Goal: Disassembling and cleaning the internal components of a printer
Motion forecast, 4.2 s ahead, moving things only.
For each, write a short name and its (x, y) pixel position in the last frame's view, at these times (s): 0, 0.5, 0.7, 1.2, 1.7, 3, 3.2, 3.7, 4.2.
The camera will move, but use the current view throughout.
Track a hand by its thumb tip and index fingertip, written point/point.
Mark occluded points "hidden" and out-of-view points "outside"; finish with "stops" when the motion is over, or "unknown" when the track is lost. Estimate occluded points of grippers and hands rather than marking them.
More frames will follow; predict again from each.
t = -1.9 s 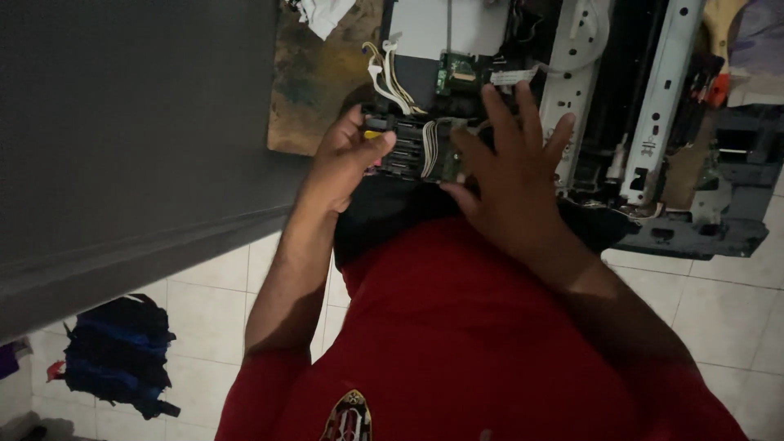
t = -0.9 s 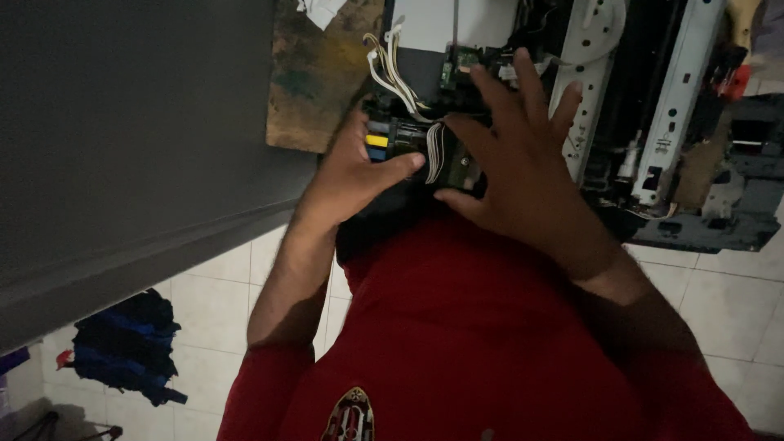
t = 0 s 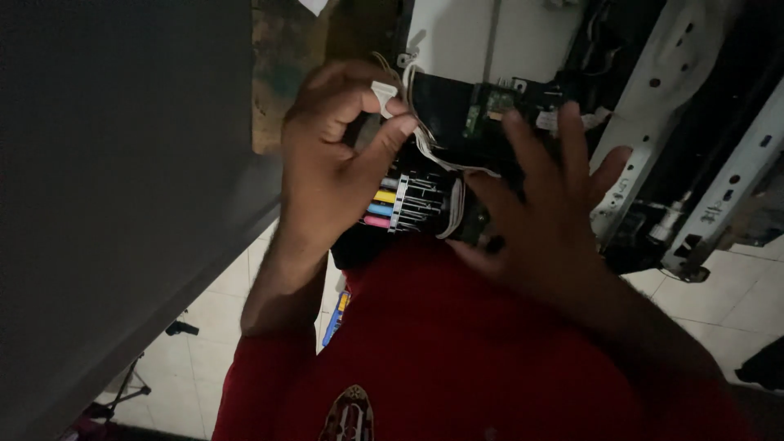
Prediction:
white wire cable with connector: (410, 125) (393, 120) (395, 131) (400, 127) stops
left hand: (411, 113)/(402, 115) (394, 110)/(384, 115) (396, 118)/(372, 133) (394, 126)/(388, 109) (392, 211)/(395, 162) (328, 130)/(339, 125) (350, 105)/(355, 118) (342, 112)/(352, 98) (327, 129)/(329, 121)
right hand: (445, 227)/(473, 180) (439, 224)/(472, 182) (447, 233)/(470, 185) (432, 234)/(477, 179) (459, 218)/(483, 171) outside outside outside outside

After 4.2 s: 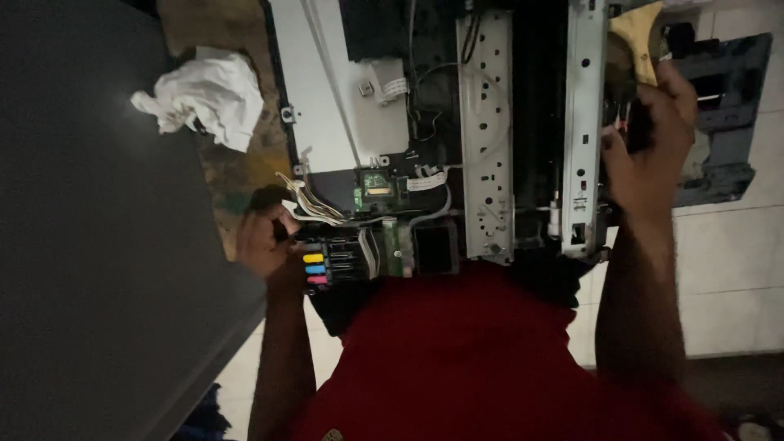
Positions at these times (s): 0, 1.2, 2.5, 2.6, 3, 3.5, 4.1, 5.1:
left hand: (287, 226)/(288, 220) (277, 212)/(280, 229) (280, 222)/(279, 223) (278, 218)/(280, 216) stops
right hand: (614, 124)/(637, 87) (604, 115)/(642, 82) (607, 134)/(656, 77) (611, 130)/(657, 78) (607, 126)/(651, 82) (601, 135)/(637, 88) (609, 139)/(635, 92) (610, 132)/(627, 89)

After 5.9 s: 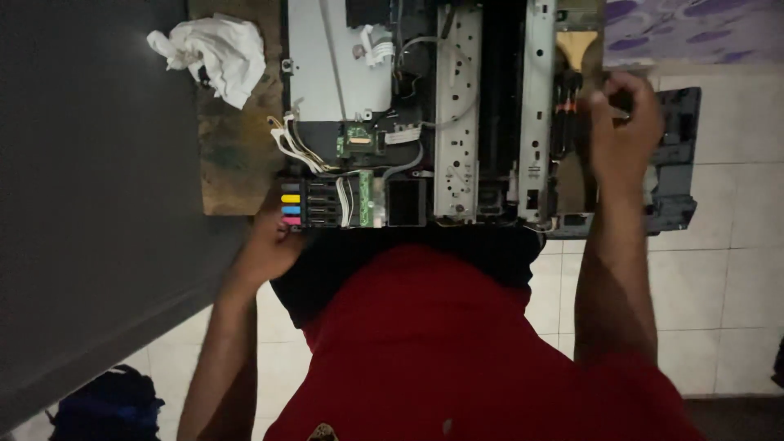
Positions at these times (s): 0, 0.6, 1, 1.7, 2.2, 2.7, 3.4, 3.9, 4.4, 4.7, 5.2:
wooden paintbrush with red tip: (576, 47) (595, 46) (656, 120) (531, 220) (511, 201) (495, 189) (462, 183) (450, 211) (440, 214) (455, 208) (464, 190)
small green circuit board with ribbon cable: (358, 140) (358, 140) (363, 135) (372, 126) (387, 138) (401, 162) (393, 168) (391, 170) (390, 169) (398, 165) (398, 155)
left hand: (303, 226)/(321, 211) (253, 229)/(270, 229) (362, 165)/(366, 123) (378, 149)/(363, 104) (386, 150)/(395, 123) (389, 151)/(412, 160) (381, 155)/(406, 163) (376, 160)/(397, 166) (377, 157)/(393, 173) (380, 154)/(398, 174) (386, 148)/(370, 179)
right hand: (597, 92)/(606, 82) (595, 64)/(622, 30) (668, 131)/(681, 138) (567, 251)/(553, 236) (567, 215)/(532, 206) (529, 212)/(515, 188) (503, 218)/(493, 196) (499, 219)/(488, 199) (467, 227)/(453, 219) (479, 212)/(457, 209) (520, 220)/(482, 212)

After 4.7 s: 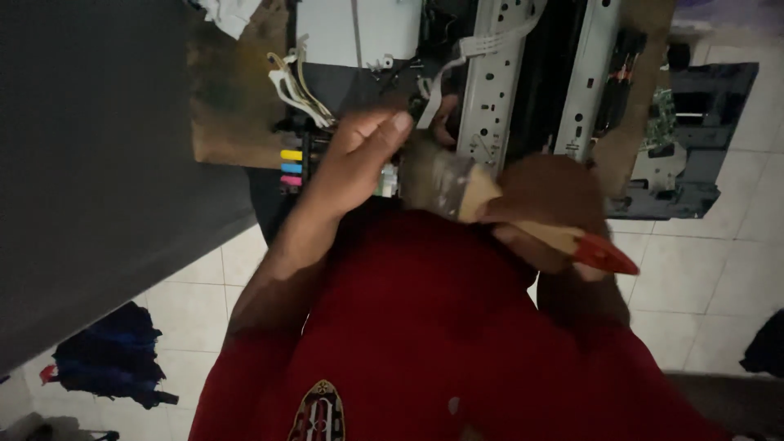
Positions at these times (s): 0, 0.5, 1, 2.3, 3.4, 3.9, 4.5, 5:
wooden paintbrush with red tip: (480, 196) (496, 180) (488, 191) (523, 189) (462, 188) (479, 163) (469, 167) (444, 190)
small green circuit board with ribbon cable: (414, 132) (417, 123) (406, 144) (416, 135) (402, 131) (402, 130) (400, 128) (400, 122)
left hand: (395, 117)/(413, 142) (405, 114)/(382, 149) (398, 128)/(378, 163) (406, 118)/(433, 126) (394, 123)/(433, 126) (403, 116)/(423, 142) (394, 120)/(424, 132) (389, 120)/(433, 107)
right hand: (504, 200)/(479, 193) (551, 214)/(505, 198) (529, 210)/(511, 199) (499, 193)/(487, 165) (471, 221)/(457, 201) (466, 217)/(460, 196) (469, 205)/(464, 182) (466, 220)/(449, 206)

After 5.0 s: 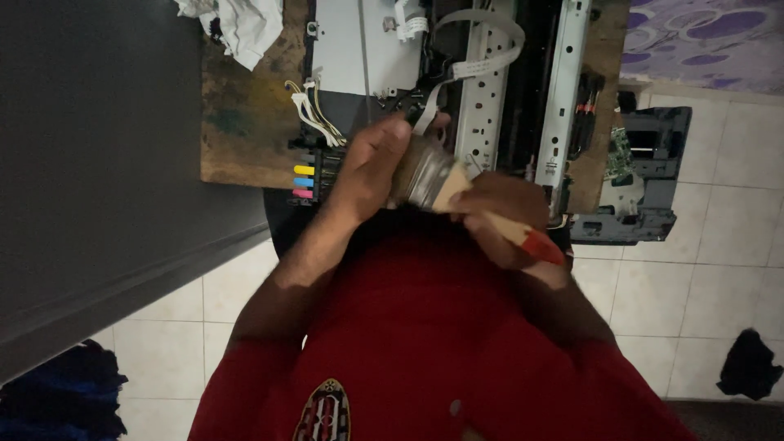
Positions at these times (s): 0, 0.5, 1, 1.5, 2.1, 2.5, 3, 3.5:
wooden paintbrush with red tip: (454, 189) (468, 175) (452, 186) (463, 171) (457, 186) (469, 174) (457, 176) (449, 190)
left hand: (405, 128)/(440, 121) (409, 124)/(434, 119) (414, 121)/(443, 128) (405, 125)/(437, 117) (405, 126)/(431, 118) (397, 123)/(427, 124) (393, 116)/(426, 120) (391, 115)/(434, 116)
right hand: (475, 215)/(459, 203) (480, 201)/(465, 188) (466, 210)/(450, 198) (483, 198)/(465, 176) (476, 212)/(462, 188) (475, 208)/(467, 182) (482, 188)/(484, 166) (474, 199)/(478, 186)

